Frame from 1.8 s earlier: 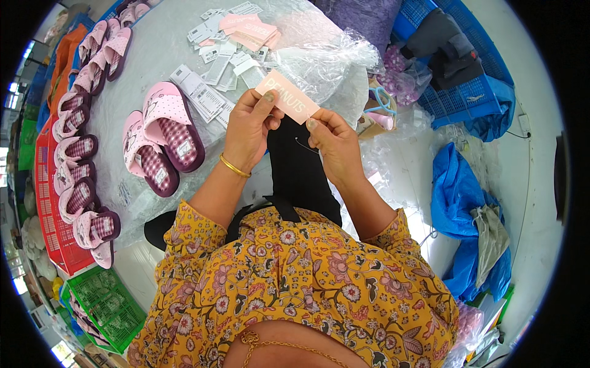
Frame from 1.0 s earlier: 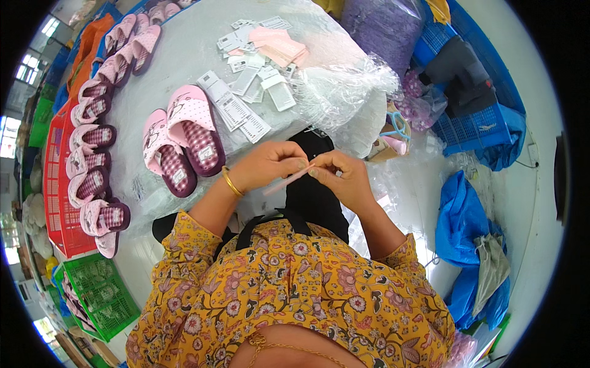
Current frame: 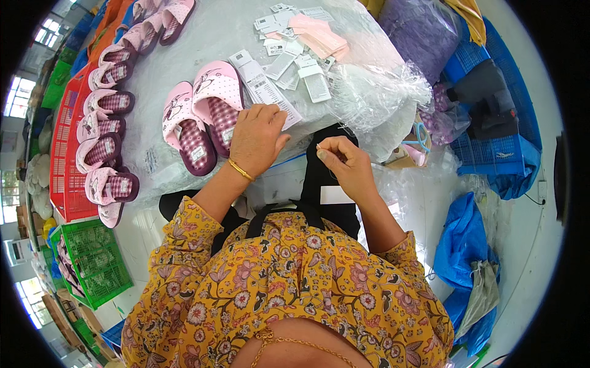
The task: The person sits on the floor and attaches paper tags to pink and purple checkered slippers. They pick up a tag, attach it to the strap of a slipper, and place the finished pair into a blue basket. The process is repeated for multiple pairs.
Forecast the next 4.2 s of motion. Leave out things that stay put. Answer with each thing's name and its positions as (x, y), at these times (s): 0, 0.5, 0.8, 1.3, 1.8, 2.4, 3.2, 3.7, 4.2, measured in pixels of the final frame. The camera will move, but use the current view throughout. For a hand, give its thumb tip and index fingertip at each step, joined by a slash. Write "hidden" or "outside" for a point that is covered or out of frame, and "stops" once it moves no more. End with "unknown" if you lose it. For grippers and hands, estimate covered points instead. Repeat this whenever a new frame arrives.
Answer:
pink PEANUTS paper tag: (336, 195) (334, 195) (333, 195) (330, 196) (323, 205) hidden hidden (313, 206) (313, 204)
long white barcode label: (263, 91) (263, 97) (264, 99) (264, 106) (287, 150) (275, 164) (277, 187) (278, 180) (283, 175)
thin clear tag fastener loop: (318, 148) (317, 146) (314, 144) (310, 139) hidden hidden hidden hidden hidden
left hand: (286, 137)/(285, 114) (277, 134)/(281, 127) (274, 137)/(276, 131) (270, 145)/(271, 141) (283, 184)/(272, 171) (277, 179)/(277, 175) (277, 166)/(279, 167) (278, 163)/(277, 164) (282, 167)/(278, 166)
right hand: (320, 154)/(321, 151) (320, 152)/(320, 149) (317, 150)/(317, 149) (311, 146)/(312, 144) (296, 155)/(297, 153) (290, 170)/(290, 164) (295, 165)/(297, 160) (294, 175)/(301, 159) (296, 176)/(297, 163)

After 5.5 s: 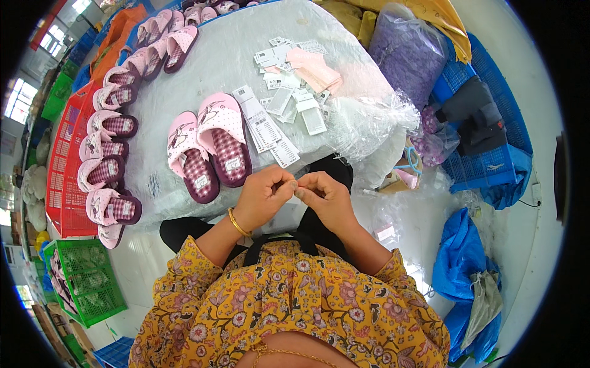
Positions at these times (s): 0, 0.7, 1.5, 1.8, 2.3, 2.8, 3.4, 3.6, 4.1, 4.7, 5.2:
pink PEANUTS paper tag: hidden hidden hidden (309, 194) (297, 183) (297, 185) hidden hidden hidden hidden hidden
long white barcode label: hidden (295, 186) (293, 188) (292, 184) (279, 188) (279, 188) (279, 190) (274, 198) (280, 194) (285, 190) (293, 185)
white tag with dense grey print: (279, 100) (279, 100) (266, 95) (277, 140) (281, 155) (281, 156) (275, 173) (276, 176) hidden hidden hidden
thin clear tag fastener loop: hidden (307, 183) (300, 182) (295, 147) hidden hidden hidden hidden (282, 173) (291, 167) (299, 165)
left hand: (292, 184)/(289, 184) (283, 97)/(275, 88) (259, 74)/(256, 74) (264, 115)/(272, 109) (270, 142)/(281, 131) (270, 147)/(283, 136) (270, 163)/(275, 158) (272, 166)/(276, 161) (270, 175)/(272, 167) (258, 109)/(260, 94) (261, 107)/(257, 102)
right hand: (299, 190)/(299, 184) (309, 187)/(309, 184) (302, 185)/(302, 182) (298, 154)/(301, 146) (280, 155)/(287, 136) (281, 161)/(287, 139) (277, 172)/(280, 163) (277, 177)/(282, 168) (285, 178)/(293, 167) (293, 175)/(292, 164) (301, 172)/(300, 163)

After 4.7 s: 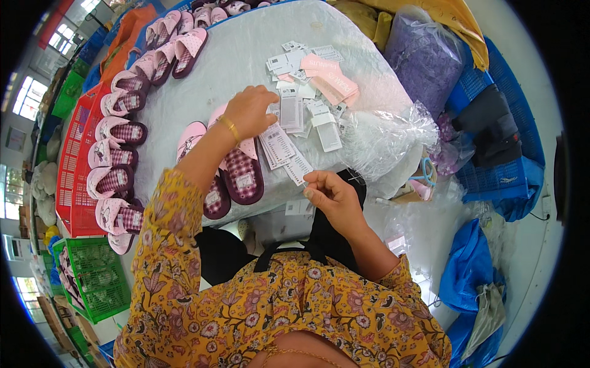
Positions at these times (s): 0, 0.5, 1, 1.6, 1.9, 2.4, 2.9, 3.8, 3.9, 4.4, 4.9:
pink PEANUTS paper tag: hidden hidden hidden (308, 203) (309, 203) (289, 212) (268, 220) (267, 208) stops
long white barcode label: (299, 208) (307, 202) (303, 203) (290, 208) (290, 209) (277, 232) (253, 235) (246, 215) stops
small white QR code tag: hidden hidden (275, 103) (301, 161) (301, 181) (289, 212) hidden hidden hidden hidden hidden
thin clear tag fastener loop: (306, 184) (314, 182) (312, 182) (314, 164) (306, 178) (291, 200) (260, 201) hidden hidden hidden hidden
left hand: (273, 120)/(276, 104) (276, 115)/(273, 110) (264, 106)/(264, 101) (289, 166)/(289, 160) (289, 181)/(290, 174) (283, 197)/(282, 195) (226, 177)/(226, 169) (225, 153)/(231, 149) (225, 154)/(231, 149) (226, 154)/(232, 150) (230, 155)/(236, 152)
right hand: (308, 193)/(307, 181) (316, 190)/(315, 179) (313, 185)/(312, 180) (307, 170)/(312, 153) (308, 176)/(310, 168) (300, 206)/(304, 193) (259, 203)/(260, 197) (239, 170)/(247, 156) (240, 169)/(247, 155) (243, 170)/(249, 154) (239, 164)/(250, 151)

